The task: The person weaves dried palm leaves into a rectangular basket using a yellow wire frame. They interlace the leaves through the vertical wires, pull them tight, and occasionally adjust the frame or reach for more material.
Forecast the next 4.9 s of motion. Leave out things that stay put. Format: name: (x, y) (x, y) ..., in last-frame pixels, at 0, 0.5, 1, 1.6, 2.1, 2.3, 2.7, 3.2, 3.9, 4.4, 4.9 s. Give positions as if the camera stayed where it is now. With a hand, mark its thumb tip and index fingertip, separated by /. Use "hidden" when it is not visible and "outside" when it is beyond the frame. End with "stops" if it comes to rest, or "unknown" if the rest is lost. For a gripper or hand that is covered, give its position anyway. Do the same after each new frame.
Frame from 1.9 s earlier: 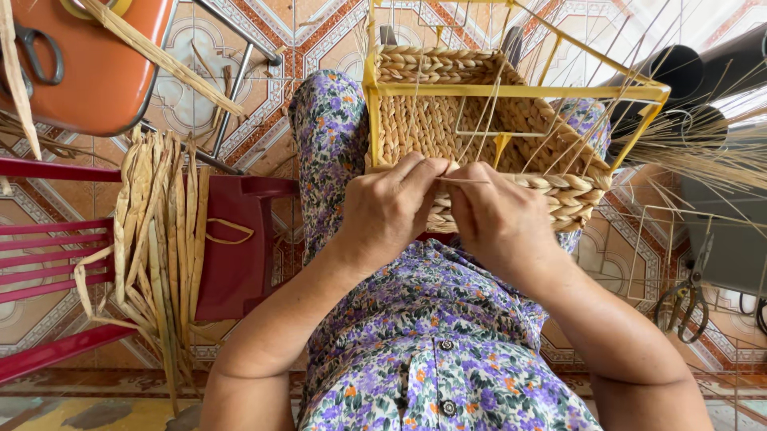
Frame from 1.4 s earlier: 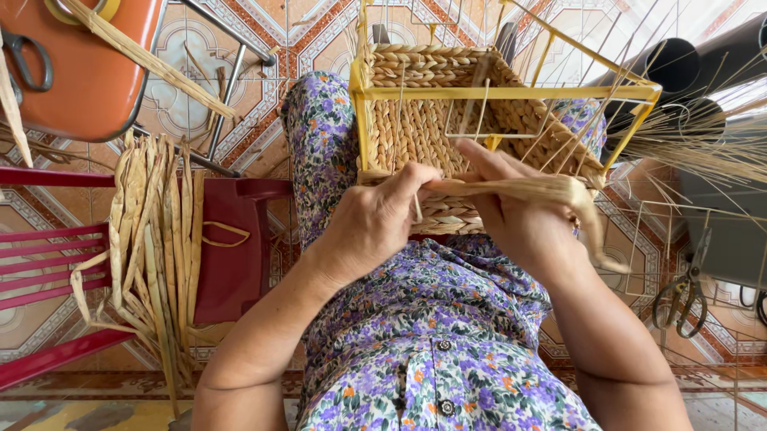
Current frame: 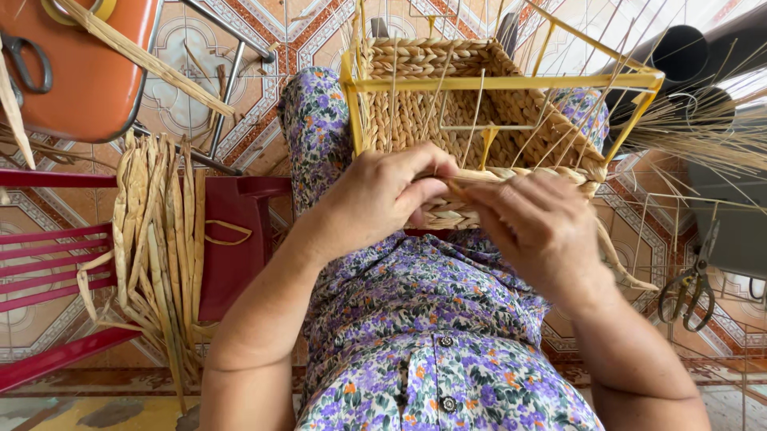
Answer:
woven basket with yellow wire frame: (472, 123) (471, 123) (469, 124) (464, 121) (480, 128) (480, 123) (470, 125) (453, 132) (460, 128) (452, 124) (453, 125)
dried palm leaf strand: (575, 215) (479, 175) (508, 262) (484, 245) (484, 245) (484, 245) (484, 245) (484, 245) (497, 266) (490, 264) (489, 257)
dried palm leaf strand: hidden hidden hidden hidden hidden hidden (149, 211) (437, 261) (543, 211) (518, 197) (522, 193)
left hand: (448, 180)/(447, 165) (446, 175)/(445, 170) (456, 166)/(460, 169) (316, 152)/(323, 135) (178, 214)/(171, 211) (193, 223)/(179, 222) (149, 217)/(155, 212) (432, 271)/(434, 249) (445, 183)/(442, 170) (425, 200)/(427, 194) (441, 176)/(432, 166)
right hand: (467, 201)/(470, 187) (478, 170)/(480, 149) (475, 186)/(477, 165) (497, 189)/(494, 169) (634, 204)/(620, 196) (620, 207)/(610, 197) (582, 211)/(574, 201) (558, 254)/(552, 231) (570, 214)/(590, 196) (460, 188)/(463, 165) (461, 224)/(480, 204)

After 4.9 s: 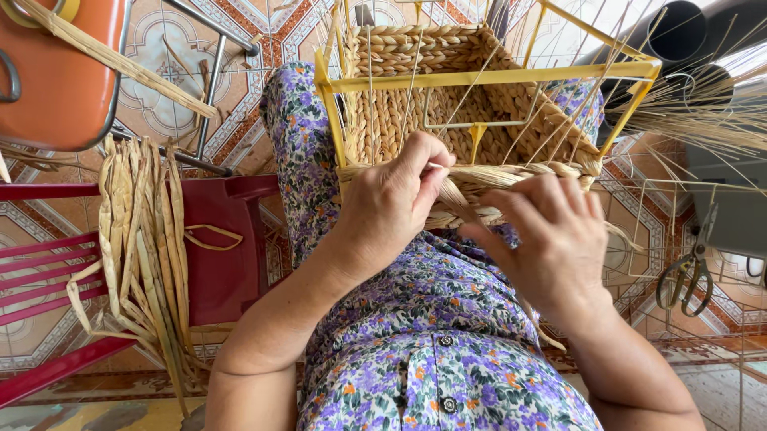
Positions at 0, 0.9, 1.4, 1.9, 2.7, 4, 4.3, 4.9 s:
dried palm leaf strand: (501, 254) (498, 178) (636, 105) (506, 162) (369, 149) (631, 202) (635, 206) (655, 207)
dried palm leaf strand: (533, 186) (573, 205) (597, 217) (599, 222) (528, 212) (537, 220) (537, 220) (503, 184)
left hand: (447, 170)/(438, 161) (456, 183)/(460, 174) (465, 207)/(443, 203) (459, 177)/(453, 154) (460, 168)/(460, 155) (414, 155)/(404, 161) (430, 187)/(432, 167) (465, 181)/(480, 161)
right hand: (469, 220)/(489, 199) (505, 166)/(522, 159) (479, 161)/(482, 142) (507, 161)/(491, 140) (516, 170)/(516, 146) (680, 198)/(676, 201) (619, 219)/(603, 223) (510, 184)/(515, 177)

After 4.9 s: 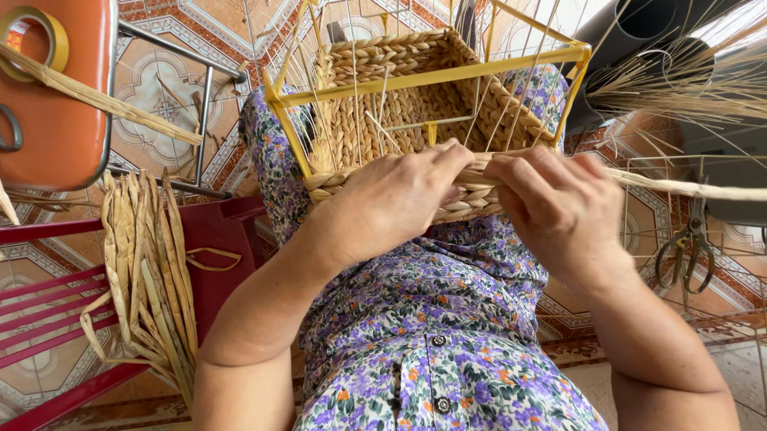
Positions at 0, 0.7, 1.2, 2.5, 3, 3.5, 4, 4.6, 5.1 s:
dried palm leaf strand: (641, 182) (605, 162) (558, 203) (637, 79) (641, 93) (558, 157) (554, 153) (531, 168) (516, 178)
dried palm leaf strand: (482, 175) (546, 214) (549, 157) hidden (480, 186) (522, 196) (511, 204) (564, 125) (641, 90)
left hand: (444, 175)/(457, 155) (438, 184)/(455, 165) (457, 155)/(459, 150) (471, 162)/(466, 150) (472, 155)/(470, 149) (480, 156)/(492, 151) (473, 164)/(469, 133) (486, 156)/(484, 147) (484, 147)/(481, 146)
right hand: (489, 173)/(492, 167) (468, 154)/(484, 143) (521, 209)/(519, 185) (505, 156)/(507, 137) (505, 189)/(508, 181) (583, 166)/(586, 148) (523, 214)/(534, 198) (521, 143)/(517, 117) (608, 171)/(593, 178)

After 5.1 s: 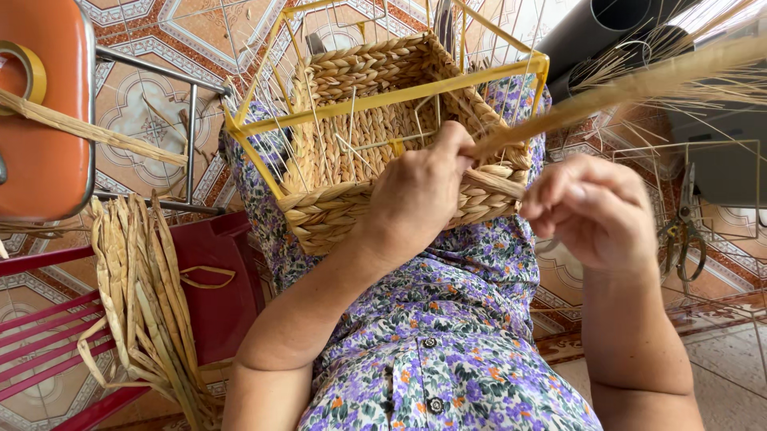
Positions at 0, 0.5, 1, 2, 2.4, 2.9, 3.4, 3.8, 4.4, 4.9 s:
dried palm leaf strand: (497, 183) (517, 201) (513, 199) (635, 80) (541, 162) (565, 154) (564, 195) (558, 205) (549, 222) (587, 249)
dried palm leaf strand: (611, 91) (527, 159) (540, 157) (515, 183) (523, 194) (521, 188) (590, 138) (519, 65) (496, 55) (564, 79)
left hand: (464, 155)/(461, 155) (488, 161)/(492, 157) (458, 172)/(450, 149) (485, 152)/(480, 145) (502, 171)/(507, 154) (478, 172)/(469, 136) (525, 188)/(519, 166) (516, 185)/(506, 163) (506, 145)/(500, 128) (503, 133)/(497, 125)
right hand: (580, 176)/(566, 184) (535, 188)/(534, 145) (572, 172)/(594, 150) (554, 147)/(548, 152) (555, 169)/(565, 149) (553, 192)/(561, 177) (600, 150)/(626, 126) (514, 143)/(517, 122) (545, 84)/(536, 78) (604, 115)/(587, 112)

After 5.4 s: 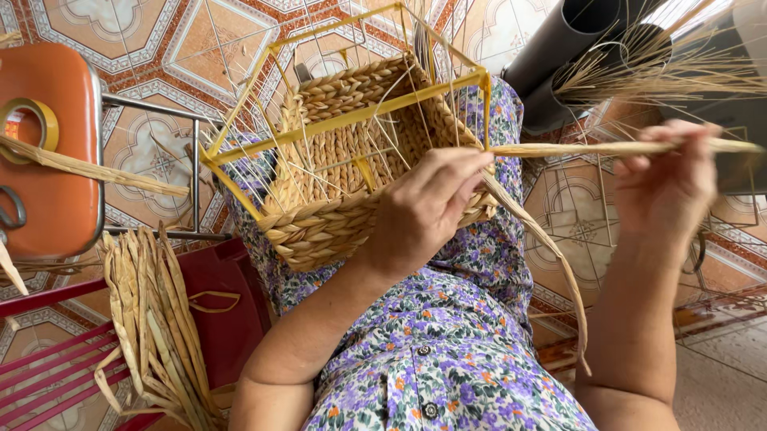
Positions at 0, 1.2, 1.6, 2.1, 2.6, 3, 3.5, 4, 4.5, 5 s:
dried palm leaf strand: (557, 255) hidden (486, 48) (481, 85) (456, 145) (458, 143) (384, 313) (420, 320) (422, 291) (429, 275)
dried palm leaf strand: (623, 148) (424, 269) (438, 264) (451, 264) (448, 263) (426, 239) (366, 173) (385, 193) (268, 133) (269, 168)
left hand: (492, 181)/(490, 154) (462, 175)/(475, 140) (468, 149)/(460, 130) (465, 173)/(454, 147) (439, 221)/(445, 225) (429, 245)/(439, 253) (441, 180)/(449, 148) (484, 203)/(476, 183) (438, 176)/(436, 164) (417, 189)/(402, 178)
right hand: (717, 137)/(673, 151) (484, 134)/(492, 128) (483, 171)/(501, 113) (485, 175)/(491, 132) (490, 194)/(481, 151) (471, 177)/(463, 152) (467, 157)/(471, 144) (472, 148)/(470, 141) (465, 156)/(468, 156) (471, 156)/(476, 146)

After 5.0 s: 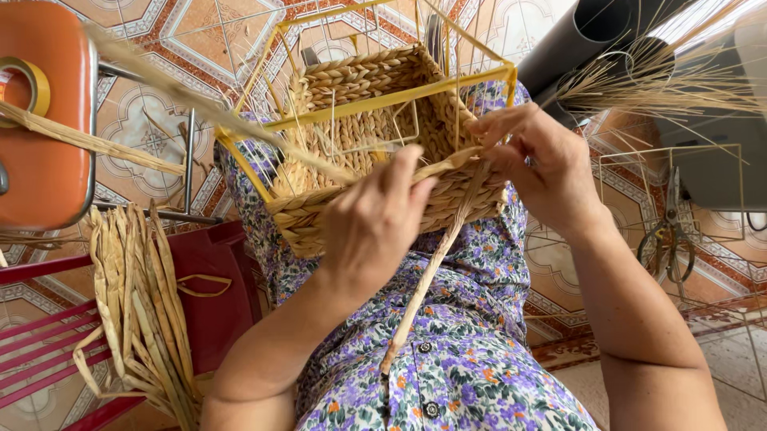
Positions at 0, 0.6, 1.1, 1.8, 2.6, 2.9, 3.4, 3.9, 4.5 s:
dried palm leaf strand: (434, 266) (467, 172) (456, 70) (350, 185) hidden hidden hidden hidden (447, 108)
dried palm leaf strand: (282, 144) (289, 215) (280, 245) (306, 265) (273, 172) (296, 298) (333, 206) (272, 228) (271, 259)
left hand: (430, 177)/(415, 165) (442, 217)/(443, 172) (460, 148)/(470, 144) (439, 223)/(431, 163) (436, 168)/(437, 137) (466, 200)/(465, 181) (376, 200)/(370, 185) (387, 201)/(392, 176) (433, 181)/(426, 172)
right hand: (487, 147)/(493, 137) (502, 143)/(496, 127) (482, 148)/(488, 137) (476, 134)/(482, 133) (458, 151)/(462, 140) (449, 151)/(448, 144) (449, 145)/(455, 144) (427, 181)/(423, 156) (444, 153)/(447, 147)

